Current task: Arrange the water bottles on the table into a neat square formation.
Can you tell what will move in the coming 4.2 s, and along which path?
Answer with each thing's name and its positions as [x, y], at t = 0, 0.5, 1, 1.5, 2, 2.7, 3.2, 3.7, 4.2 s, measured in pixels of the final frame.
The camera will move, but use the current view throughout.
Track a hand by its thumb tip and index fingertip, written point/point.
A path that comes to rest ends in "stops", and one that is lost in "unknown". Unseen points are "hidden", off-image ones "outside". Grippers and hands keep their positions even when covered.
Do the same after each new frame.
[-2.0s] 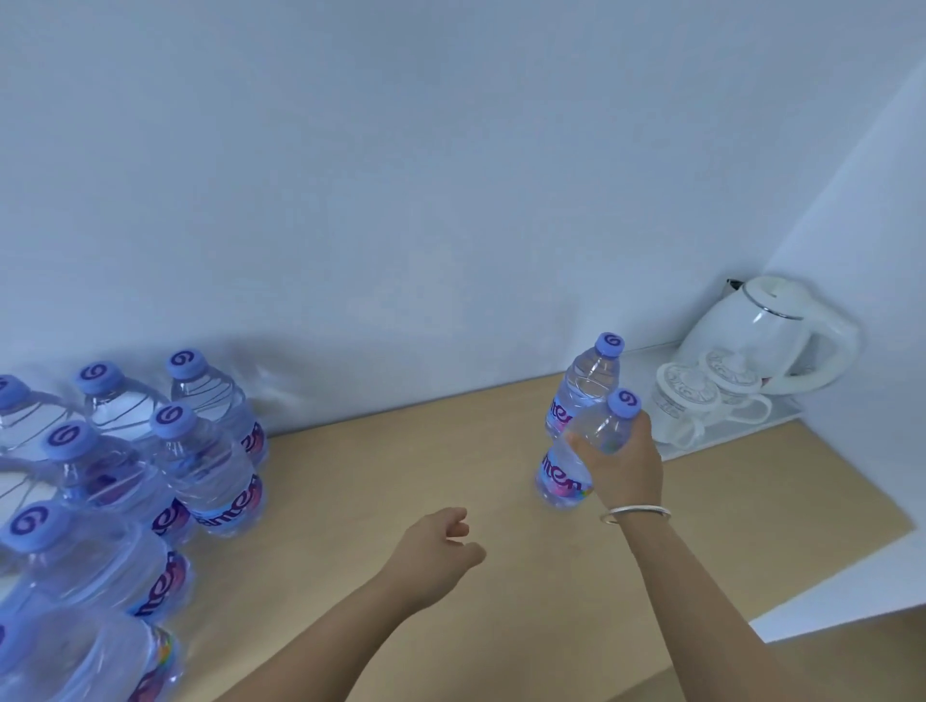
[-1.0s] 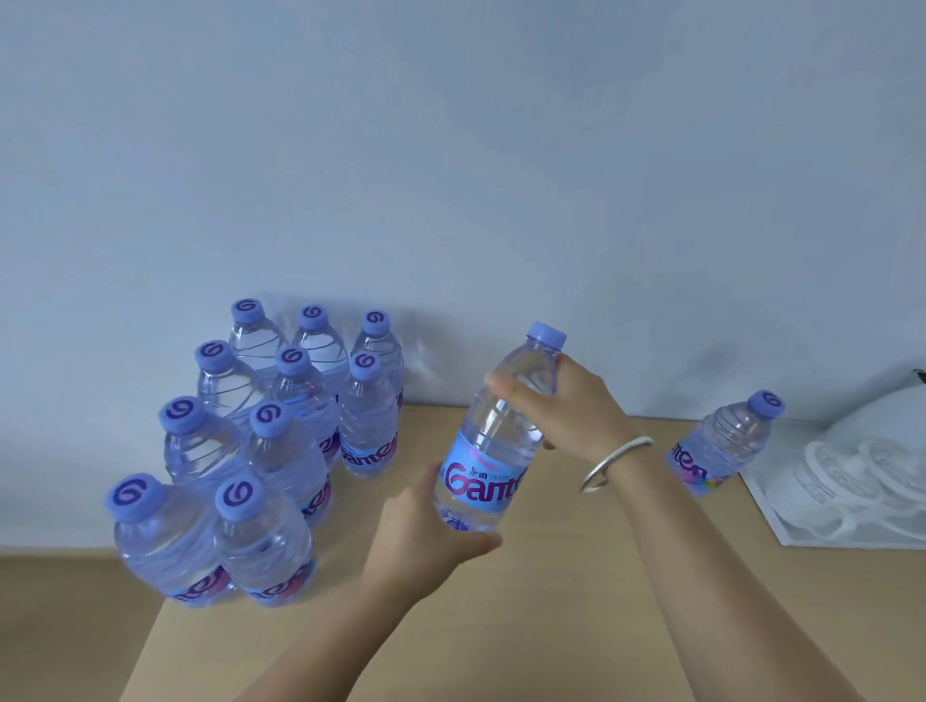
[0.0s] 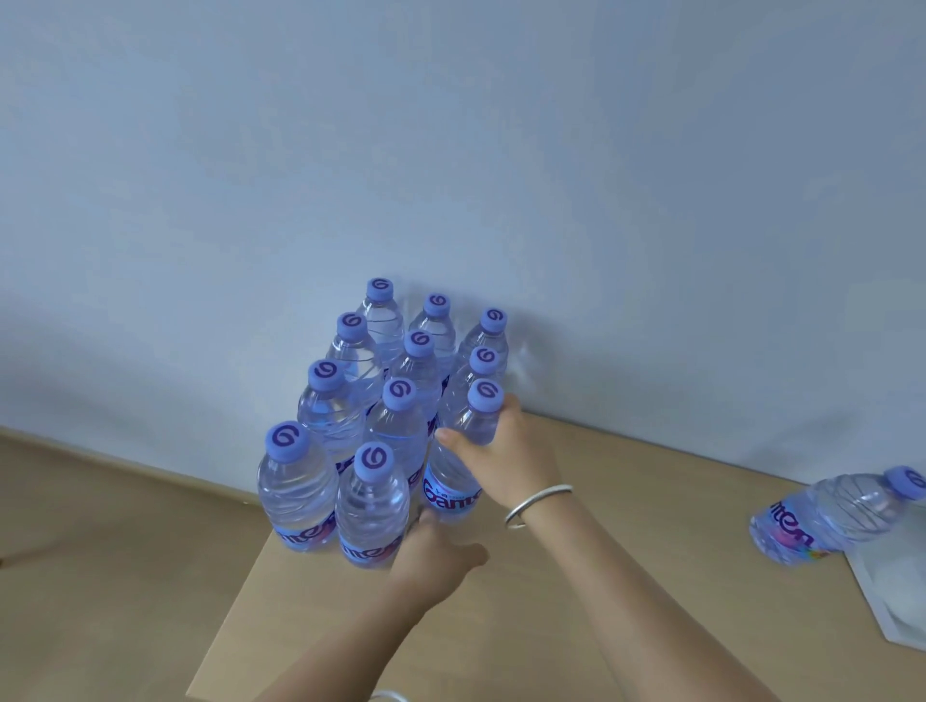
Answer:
clear water bottle with blue cap: [831, 517] [831, 517] [831, 517] [831, 517] [826, 510] [740, 492] [596, 480] [502, 497] [447, 521]
left hand: [481, 552]/[450, 517] [503, 532]/[452, 513] [499, 547]/[457, 518] [627, 551]/[579, 506] [715, 567]/[665, 507] [667, 561]/[614, 473] [622, 611]/[588, 538] [512, 614]/[497, 551] [454, 606]/[452, 565]
right hand: [436, 426]/[481, 404] [430, 441]/[476, 422] [429, 448]/[479, 417] [701, 440]/[723, 448] [835, 484]/[920, 502] [757, 459]/[769, 449] [625, 419]/[612, 406] [486, 482]/[517, 440] [403, 531]/[455, 482]

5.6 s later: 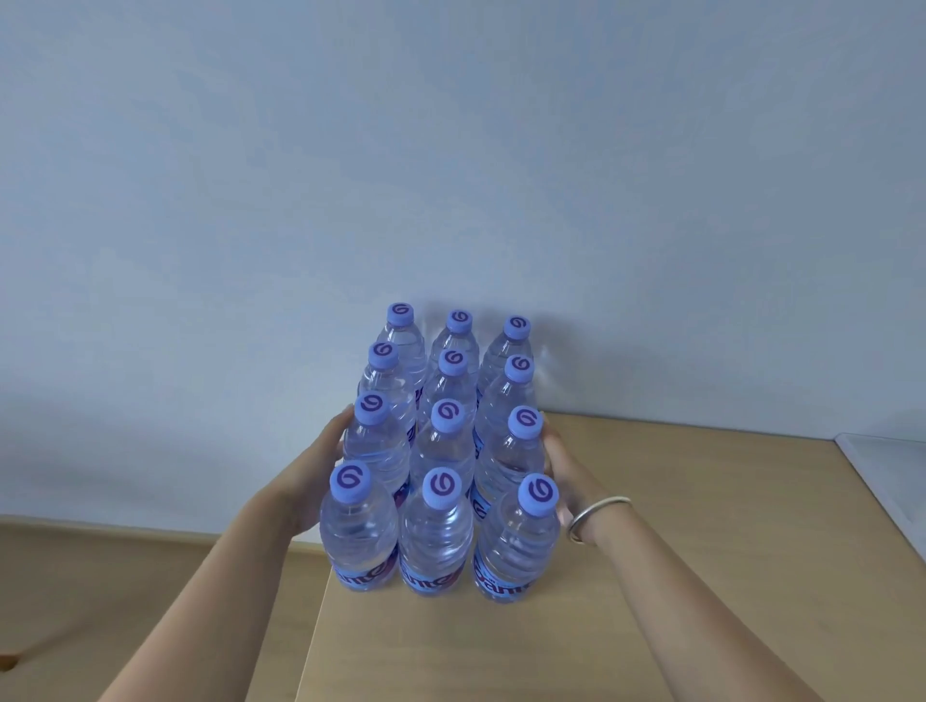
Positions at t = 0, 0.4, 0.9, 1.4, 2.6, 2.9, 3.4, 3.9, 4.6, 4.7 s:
left hand: [357, 410]/[389, 433] [369, 422]/[395, 432] [344, 388]/[358, 432] [387, 359]/[402, 410] [374, 335]/[407, 359] [381, 338]/[397, 362] [387, 339]/[398, 367] [336, 379]/[338, 387] [336, 479]/[390, 483] [335, 476]/[391, 481]
right hand: [524, 409]/[492, 434] [530, 412]/[493, 434] [551, 398]/[514, 420] [525, 386]/[503, 405] [523, 335]/[503, 353] [521, 337]/[498, 353] [523, 338]/[503, 359] [554, 385]/[543, 392] [550, 507]/[512, 517] [548, 509]/[510, 515]

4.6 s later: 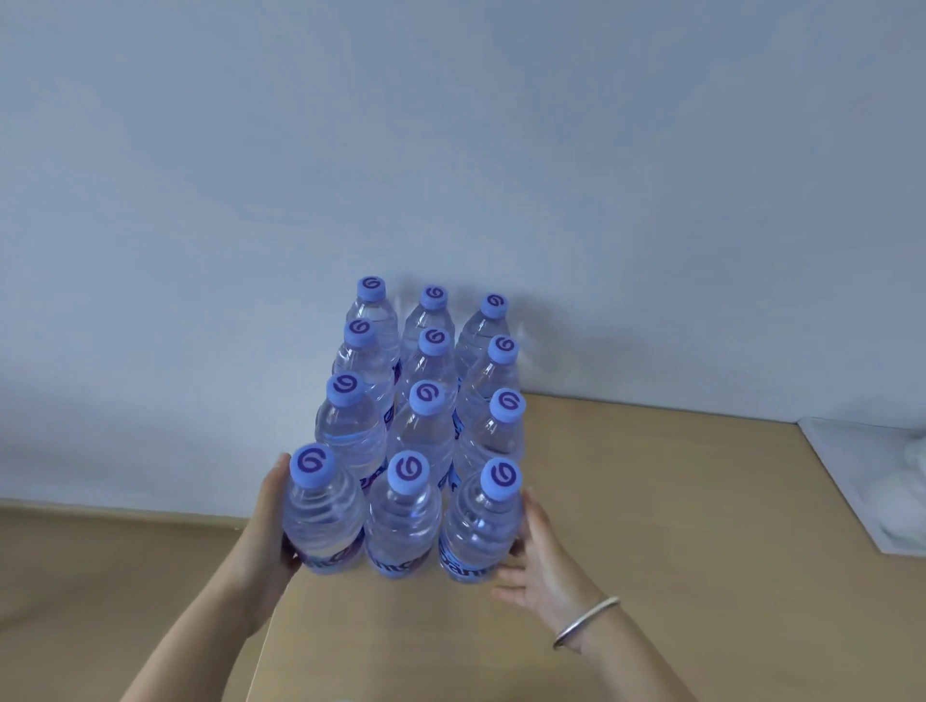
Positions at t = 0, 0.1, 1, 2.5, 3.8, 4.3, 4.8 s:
clear water bottle with blue cap: [480, 522] [478, 521] [492, 524] [497, 542] [491, 553] stops
clear water bottle with blue cap: [323, 511] [323, 512] [337, 515] [341, 553] [341, 553] [341, 553] [333, 534]
left hand: [296, 461]/[354, 466] [295, 459]/[355, 464] [319, 456]/[370, 462] [410, 476]/[383, 429] [439, 482]/[400, 481] [442, 485]/[407, 476] [348, 475]/[316, 452]
right hand: [519, 491]/[481, 500] [517, 493]/[479, 498] [529, 493]/[488, 499] [532, 493]/[542, 432] [491, 482]/[535, 497] [489, 483]/[524, 480] [489, 482]/[525, 479]

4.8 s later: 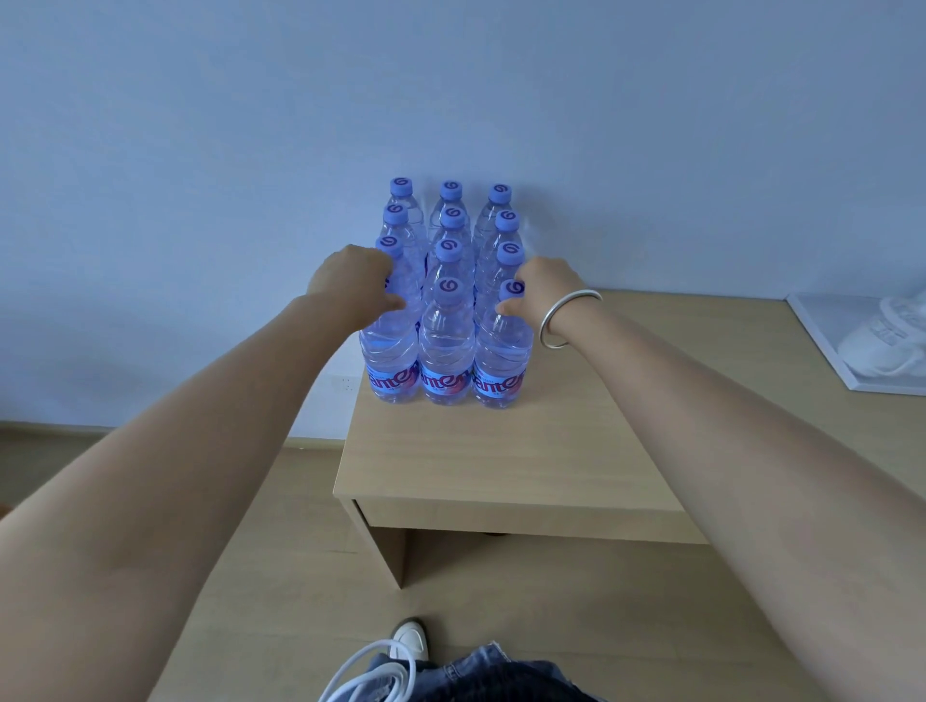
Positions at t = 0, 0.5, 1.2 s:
clear water bottle with blue cap: [391, 343] [390, 343] [398, 369]
left hand: [398, 299]/[374, 287] [399, 302]/[380, 293] [421, 323]/[405, 289]
right hand: [499, 302]/[525, 297] [500, 306]/[528, 300] [526, 331]/[530, 319]

